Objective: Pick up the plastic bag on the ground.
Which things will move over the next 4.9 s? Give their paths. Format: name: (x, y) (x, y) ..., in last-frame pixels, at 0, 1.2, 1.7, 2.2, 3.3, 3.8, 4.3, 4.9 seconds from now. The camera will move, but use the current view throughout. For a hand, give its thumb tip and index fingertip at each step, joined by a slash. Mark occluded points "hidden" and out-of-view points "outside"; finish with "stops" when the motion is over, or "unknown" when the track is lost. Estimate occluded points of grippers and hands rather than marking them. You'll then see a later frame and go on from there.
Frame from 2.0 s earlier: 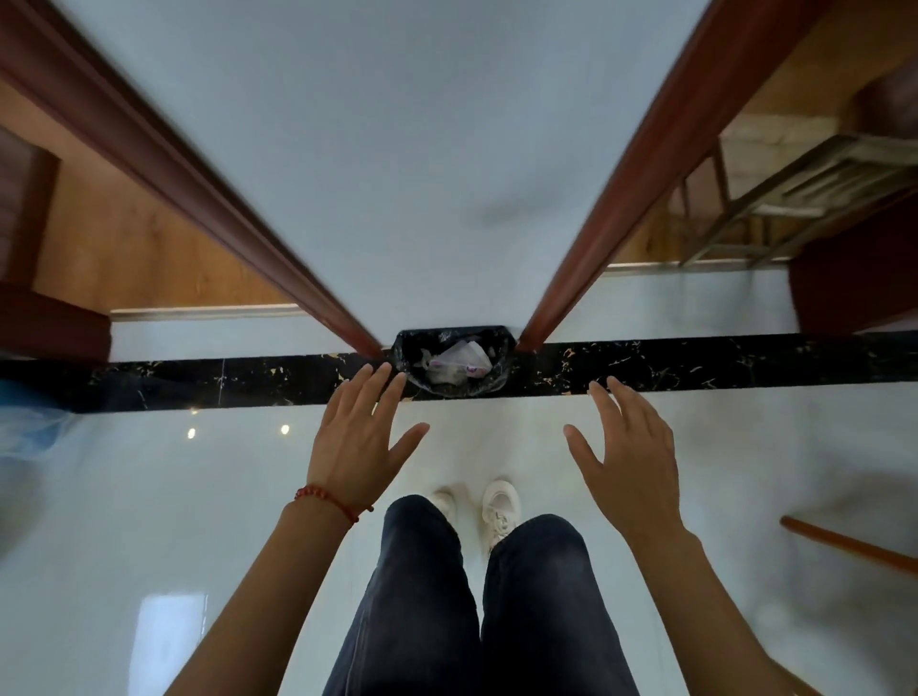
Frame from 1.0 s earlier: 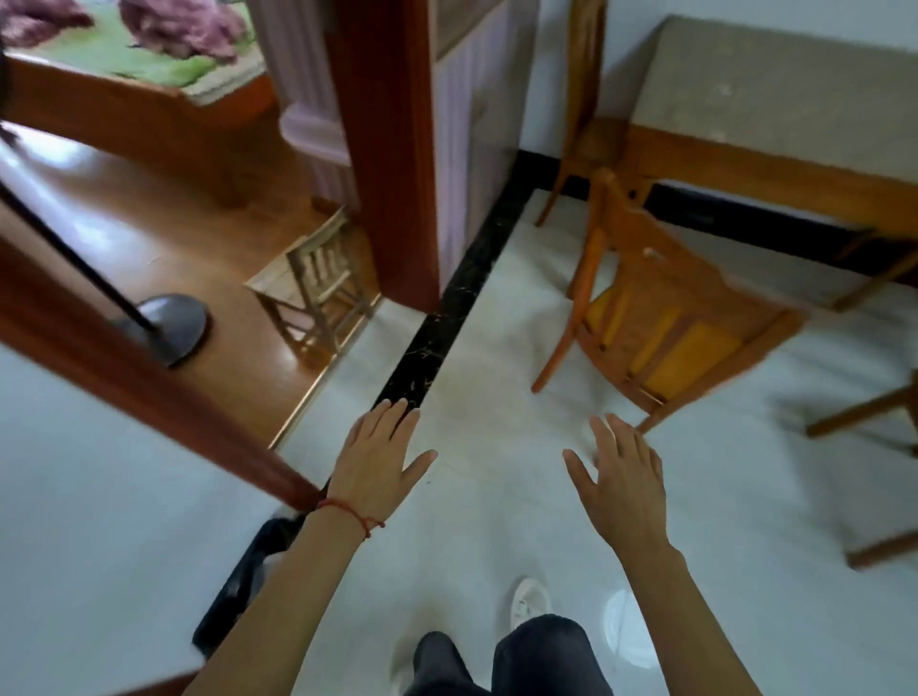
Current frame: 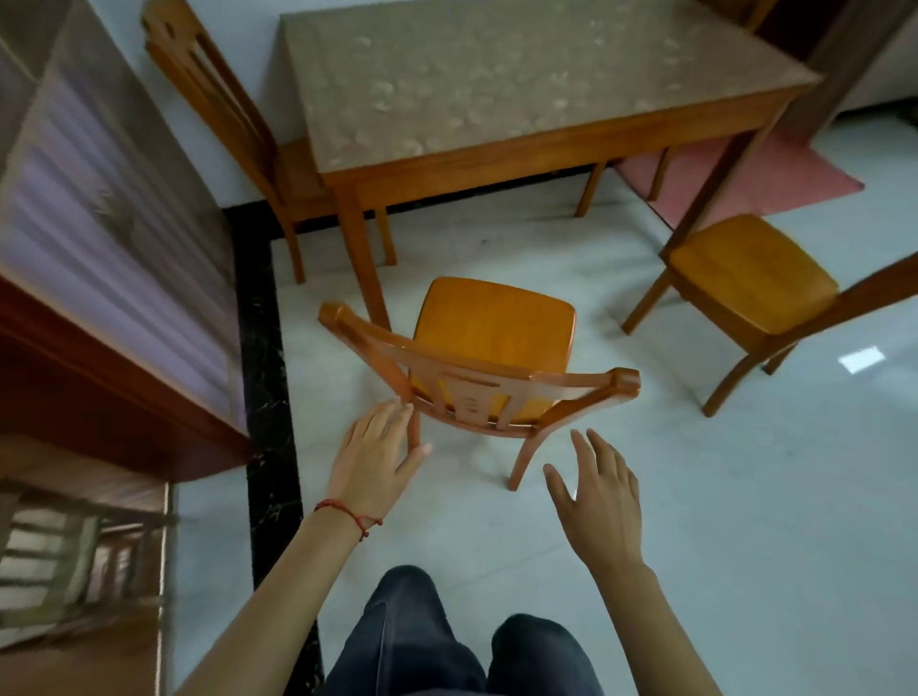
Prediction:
wooden dining chair: (485, 370) (487, 356) (514, 323) (516, 277) (505, 221) (498, 209) stops
left hand: (435, 431)/(405, 418) (442, 324)/(433, 341) (487, 274)/(484, 292) (500, 214)/(499, 228) (480, 151)/(491, 154) unknown
right hand: (549, 466)/(574, 436) (562, 344)/(560, 355) (599, 284)/(595, 297) (596, 216)/(596, 228) (571, 117)/(573, 133) (560, 98)/(562, 113) (567, 91)/(570, 108) (574, 103)/(577, 109)

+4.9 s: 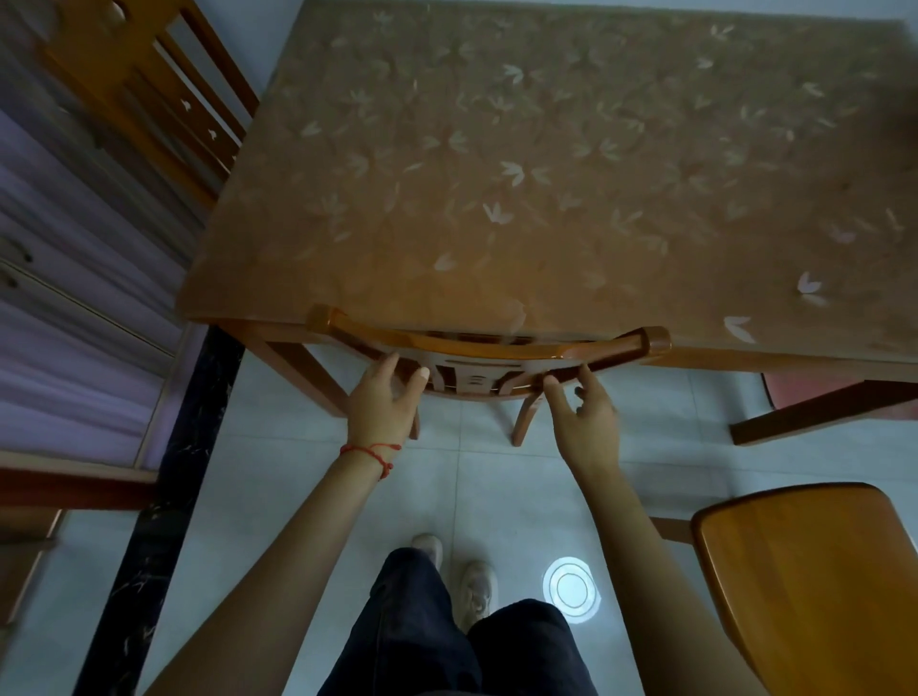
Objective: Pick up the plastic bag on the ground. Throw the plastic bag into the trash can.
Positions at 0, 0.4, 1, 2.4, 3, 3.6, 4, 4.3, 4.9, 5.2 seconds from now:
wooden dining chair: (821, 603) (821, 603) (821, 603) (821, 603) (821, 603) (821, 603) (821, 603) (831, 653) (822, 632) (789, 589)
left hand: (424, 365)/(400, 349) (459, 476)/(441, 436) outside/(591, 627) outside outside outside outside outside outside outside
right hand: (548, 375)/(567, 365) (593, 505)/(634, 470) outside unknown

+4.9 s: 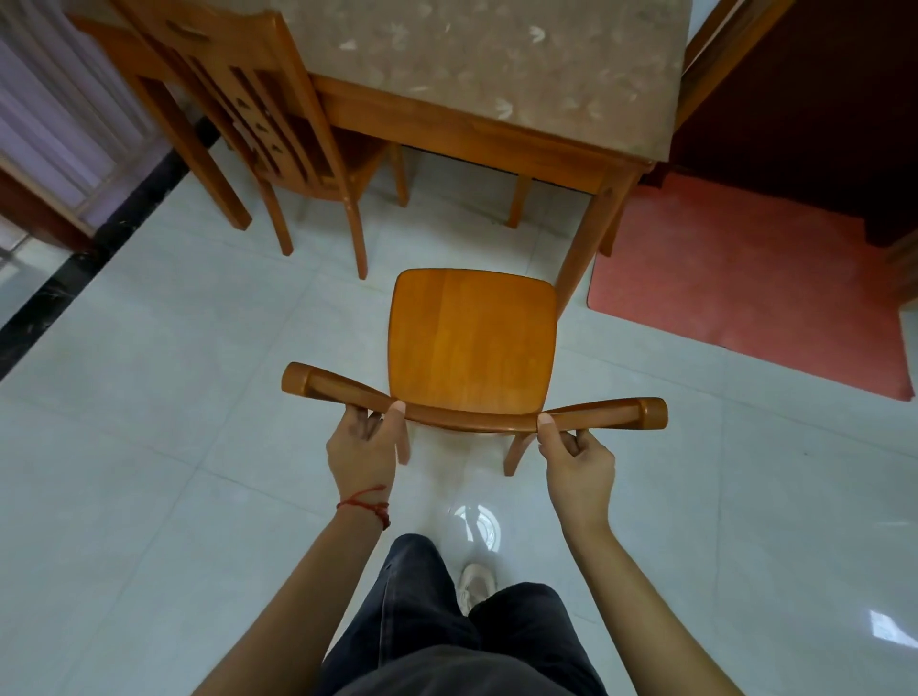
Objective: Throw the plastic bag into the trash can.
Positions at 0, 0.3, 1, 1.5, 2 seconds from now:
wooden dining chair: (470, 382) (464, 351) (443, 263) (444, 229) (438, 207)
left hand: (398, 399)/(389, 396) (388, 336)/(385, 343) (363, 173)/(359, 188) (376, 111)/(368, 119) (374, 71)/(370, 88)
right hand: (545, 413)/(542, 424) (529, 349)/(528, 364) (478, 191)/(471, 211) (478, 118)/(473, 138) (466, 76)/(461, 90)

